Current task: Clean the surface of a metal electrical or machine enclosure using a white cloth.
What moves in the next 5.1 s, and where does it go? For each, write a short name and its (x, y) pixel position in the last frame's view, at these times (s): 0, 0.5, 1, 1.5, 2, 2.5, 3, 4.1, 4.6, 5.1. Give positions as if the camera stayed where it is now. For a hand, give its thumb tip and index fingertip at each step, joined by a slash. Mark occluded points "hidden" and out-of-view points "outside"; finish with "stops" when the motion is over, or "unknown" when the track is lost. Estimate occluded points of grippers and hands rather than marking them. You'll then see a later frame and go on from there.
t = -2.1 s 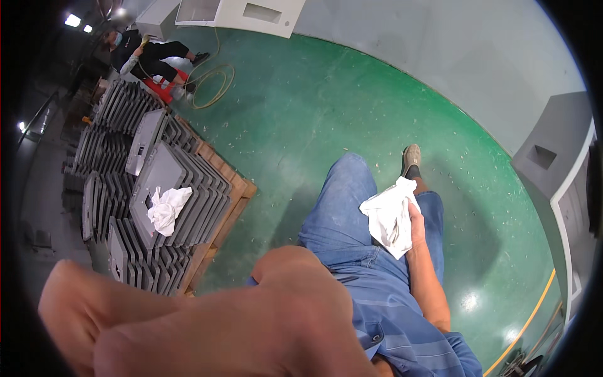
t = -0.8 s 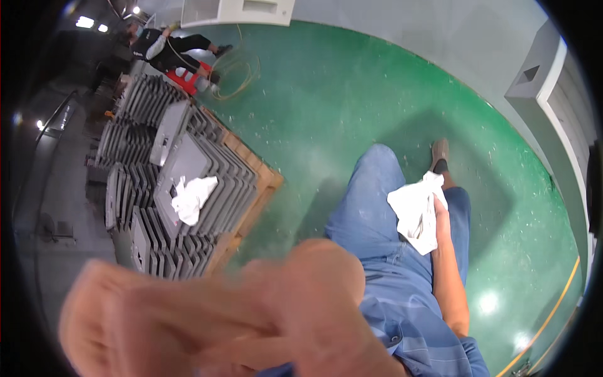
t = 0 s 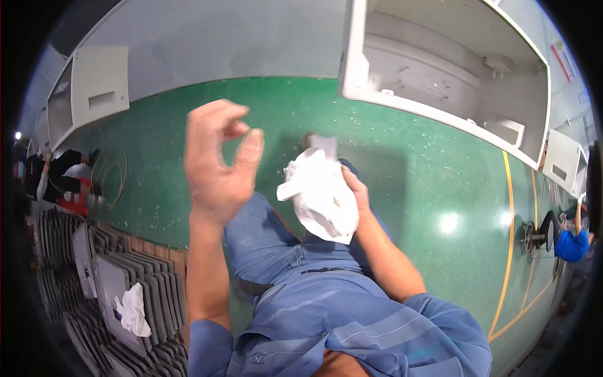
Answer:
white cloth: (320, 193) (357, 232) (434, 235) (435, 234) (479, 228) (366, 175) (374, 130) (347, 167) (336, 232) (378, 173)
light grey metal enclosure: (443, 75) (481, 69) (498, 118) (488, 115) (457, 151) (457, 141) (463, 142) (448, 145) (386, 155) (368, 131)
left hand: (256, 134)/(245, 106) (378, 114)/(362, 93) (447, 160)/(432, 147) (486, 204)/(477, 171) (526, 159)/(476, 143) (511, 137)/(499, 120) (520, 133)/(519, 123) (520, 135)/(506, 122) (525, 142)/(491, 127) (479, 105)/(477, 92)
right hand: (344, 169)/(320, 163) (360, 223)/(349, 213) (456, 231)/(442, 214) (433, 225)/(433, 210) (446, 207)/(463, 187) (359, 183)/(359, 172) (366, 139)/(371, 131) (354, 159)/(358, 158) (333, 244)/(332, 222) (354, 197)/(352, 190)

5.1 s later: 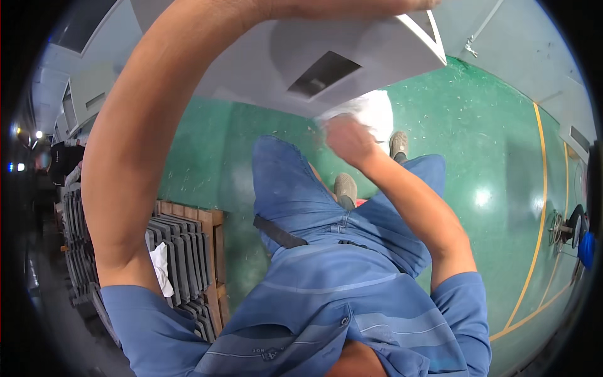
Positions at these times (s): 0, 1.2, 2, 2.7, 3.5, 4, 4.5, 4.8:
white cloth: (366, 115) (563, 83) (416, 97) (389, 138) (375, 153) (401, 143) (406, 138) (414, 132)
light grey metal enclosure: (311, 57) outside (173, 24) stops
left hand: outside (238, 9)/(197, 29) (327, 81)/(323, 81) (380, 165)/(388, 141) (334, 130)/(331, 108) (396, 159)/(374, 120) (372, 154)/(370, 128) (354, 162)/(354, 142)
right hand: (341, 138)/(339, 132) (560, 113)/(568, 100) (438, 114)/(435, 107) (410, 126)/(417, 124) (405, 139)/(399, 135) (422, 110)/(404, 119) (434, 114)/(428, 112) (444, 112)/(438, 113)

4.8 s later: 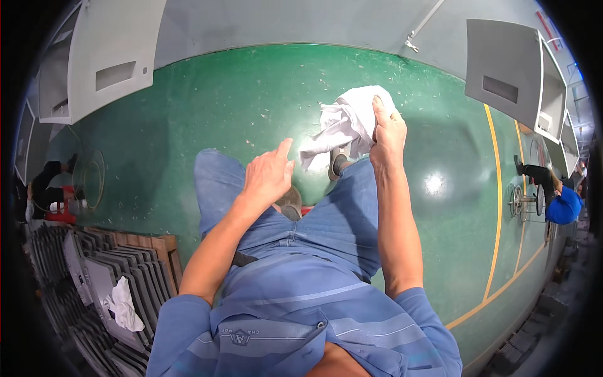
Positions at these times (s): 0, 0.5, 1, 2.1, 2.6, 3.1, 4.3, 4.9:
white cloth: (349, 124) (309, 138) (302, 160) (295, 156) (267, 133) (284, 147) (265, 171) (153, 92)
light grey metal enclosure: (99, 57) (99, 57) (99, 57) (99, 57) (99, 57) (99, 57) (66, 109) (74, 78)
left hand: (292, 162)/(289, 143) (276, 113)/(311, 120) (294, 142)/(304, 134) (260, 132)/(279, 129) (257, 127)/(255, 119) (254, 138)/(269, 139) (42, 121)/(39, 124) (52, 88)/(58, 91)
right hand: (376, 100)/(371, 102) (315, 139)/(316, 127) (326, 204)/(307, 207) (311, 156)/(302, 151) (333, 151)/(347, 142) (285, 155)/(286, 143) (262, 169)/(259, 164) (163, 75)/(156, 87)

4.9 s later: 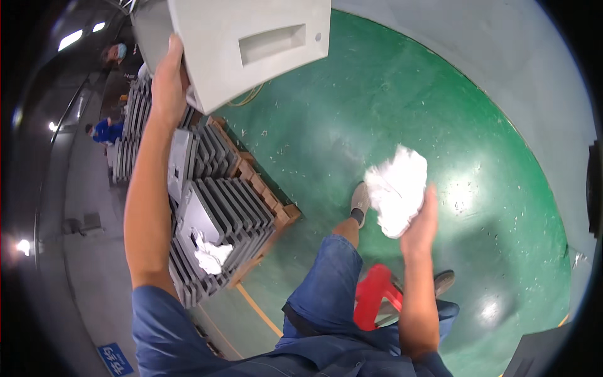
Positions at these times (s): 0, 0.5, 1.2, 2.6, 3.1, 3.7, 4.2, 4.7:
white cloth: (398, 190) (378, 56) outside outside (275, 193) (378, 169) (381, 188) (364, 308)
light grey metal enclosure: (240, 47) (230, 12) (234, 16) (209, 35) (231, 32) (202, 19) stops
left hand: (176, 39)/(198, 36) (186, 66)/(192, 45) (248, 51)/(205, 24) (180, 49)/(174, 40) (180, 39)/(183, 37) (350, 152)/(359, 158) (375, 172)/(375, 167) unknown
right hand: (428, 187)/(406, 175) (375, 69)/(377, 65) (306, 17)/(305, 1) outside (281, 164)/(285, 169) (402, 169)/(387, 157) (372, 196)/(363, 175) (378, 274)/(399, 239)

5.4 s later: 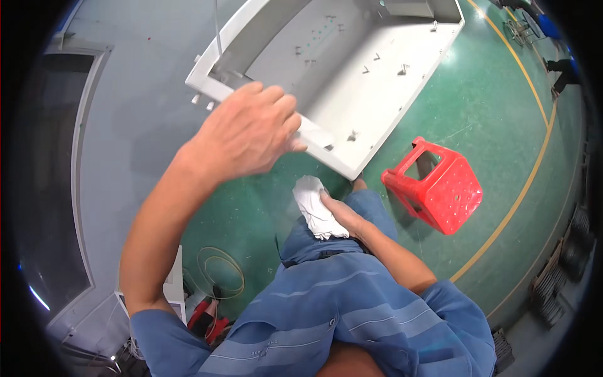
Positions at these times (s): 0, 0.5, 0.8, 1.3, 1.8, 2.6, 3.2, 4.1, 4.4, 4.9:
white cloth: (318, 209) (381, 189) (355, 151) (433, 188) (370, 161) (289, 196) (322, 195) (342, 169) (268, 230) (356, 177)
light grey metal enclosure: (330, 75) (336, 78) (355, 86) (364, 94) (348, 94) (315, 126) (331, 138) (311, 150) (304, 163) (274, 162)
left hand: (299, 145)/(278, 131) (368, 138)/(338, 130) (406, 151)/(380, 145) (433, 162)/(414, 161) (409, 167)/(389, 165) (366, 189)/(341, 187) (381, 187)/(355, 183) (347, 206)/(319, 208) (345, 212)/(316, 217) (307, 216)/(282, 219)
right hand: (319, 198)/(310, 204) (376, 212)/(387, 194) (371, 165)/(370, 159) (434, 195)/(434, 185) (361, 169)/(364, 163) (288, 189)/(286, 192) (319, 205)/(333, 195) (348, 174)/(341, 166) (285, 215)/(277, 211) (354, 177)/(351, 171)

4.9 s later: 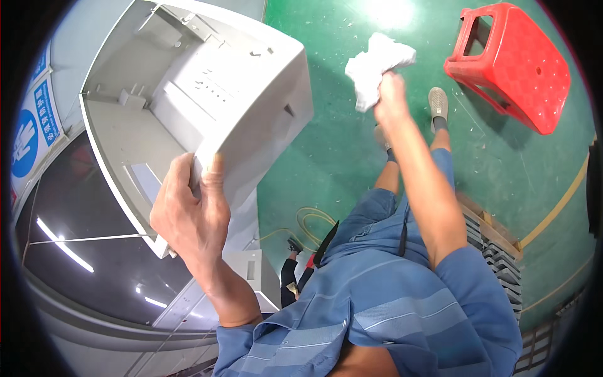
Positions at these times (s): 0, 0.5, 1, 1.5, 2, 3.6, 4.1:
white cloth: (377, 68) (315, 142) (297, 163) outside outside (249, 16) (277, 37)
light grey metal enclosure: (193, 108) (193, 117) (175, 110) (177, 111) (154, 98) (193, 76) (200, 96)
left hand: (218, 152)/(198, 167) (229, 172)/(207, 180) (229, 174)/(209, 178) (255, 198)/(239, 200) (178, 45)/(180, 51) (251, 22)/(209, 42) (247, 46)/(200, 82)
right hand: (374, 69)/(366, 64) (315, 128)/(312, 126) (311, 146)/(289, 133) (464, 2)/outside outside (235, 18)/(240, 21) (259, 39)/(265, 42)

